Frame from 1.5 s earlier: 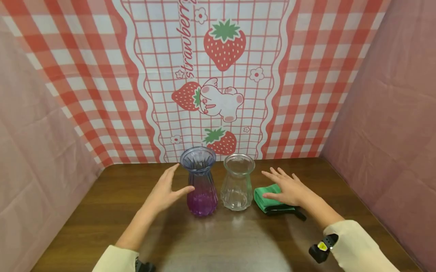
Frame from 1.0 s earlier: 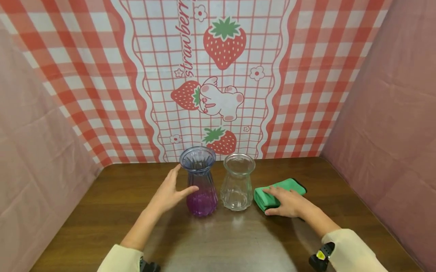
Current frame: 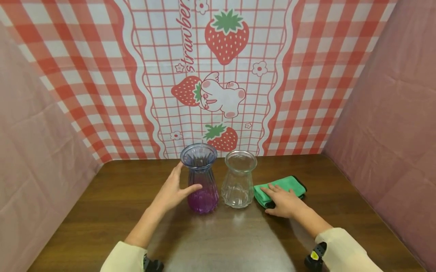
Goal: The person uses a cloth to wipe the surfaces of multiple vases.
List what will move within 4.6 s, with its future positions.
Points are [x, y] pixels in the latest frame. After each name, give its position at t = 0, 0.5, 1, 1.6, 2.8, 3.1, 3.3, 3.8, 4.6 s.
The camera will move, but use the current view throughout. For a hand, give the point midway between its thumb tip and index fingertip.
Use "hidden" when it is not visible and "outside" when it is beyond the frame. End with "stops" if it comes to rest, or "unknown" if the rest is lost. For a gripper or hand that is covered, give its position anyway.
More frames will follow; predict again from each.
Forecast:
green and black cloth: [279, 191] [278, 188] [272, 186] [278, 185] [237, 193] [225, 191] [223, 191] [220, 189] [215, 188]
right hand: [267, 198] [268, 193] [274, 177] [282, 166] [242, 171] [233, 170] [232, 169] [225, 170] [217, 170]

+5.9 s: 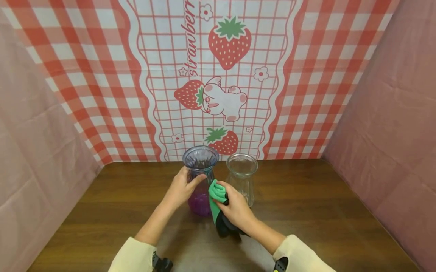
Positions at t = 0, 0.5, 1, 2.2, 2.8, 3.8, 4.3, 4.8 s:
green and black cloth: [221, 207] [222, 198] [217, 199] [218, 198] [223, 212] [224, 214] [220, 198] [221, 205]
right hand: [220, 190] [222, 181] [219, 184] [219, 183] [222, 194] [222, 195] [221, 181] [222, 186]

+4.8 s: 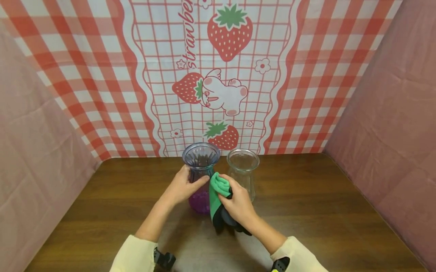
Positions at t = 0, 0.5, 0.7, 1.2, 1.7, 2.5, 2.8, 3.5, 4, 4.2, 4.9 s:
green and black cloth: [221, 202] [225, 205] [223, 197] [225, 209] [223, 199] [227, 212] [224, 200] [226, 210] [222, 195] [222, 197] [226, 206]

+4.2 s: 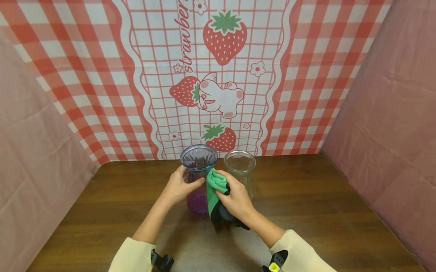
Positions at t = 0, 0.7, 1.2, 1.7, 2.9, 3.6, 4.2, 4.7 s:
green and black cloth: [219, 198] [223, 207] [220, 198] [224, 208] [223, 202] [221, 203] [221, 194] [220, 199]
right hand: [220, 179] [223, 187] [220, 181] [222, 189] [223, 183] [220, 184] [222, 176] [220, 181]

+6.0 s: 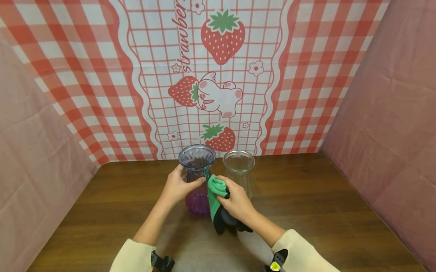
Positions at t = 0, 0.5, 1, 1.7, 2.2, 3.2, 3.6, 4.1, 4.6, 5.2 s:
green and black cloth: [221, 204] [223, 205] [219, 197] [222, 202] [219, 195] [220, 195] [220, 198] [225, 212] [220, 198] [225, 214]
right hand: [220, 185] [222, 185] [220, 179] [221, 183] [219, 176] [220, 177] [219, 179] [222, 191] [220, 178] [222, 194]

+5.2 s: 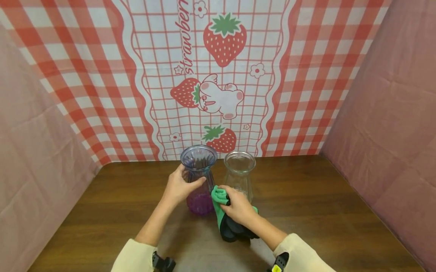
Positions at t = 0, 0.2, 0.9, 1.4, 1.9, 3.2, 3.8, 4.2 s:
green and black cloth: [226, 214] [226, 214] [221, 202] [226, 215] [221, 199] [223, 202] [222, 206] [226, 215]
right hand: [223, 194] [223, 194] [220, 184] [223, 195] [221, 181] [223, 183] [221, 188] [222, 195]

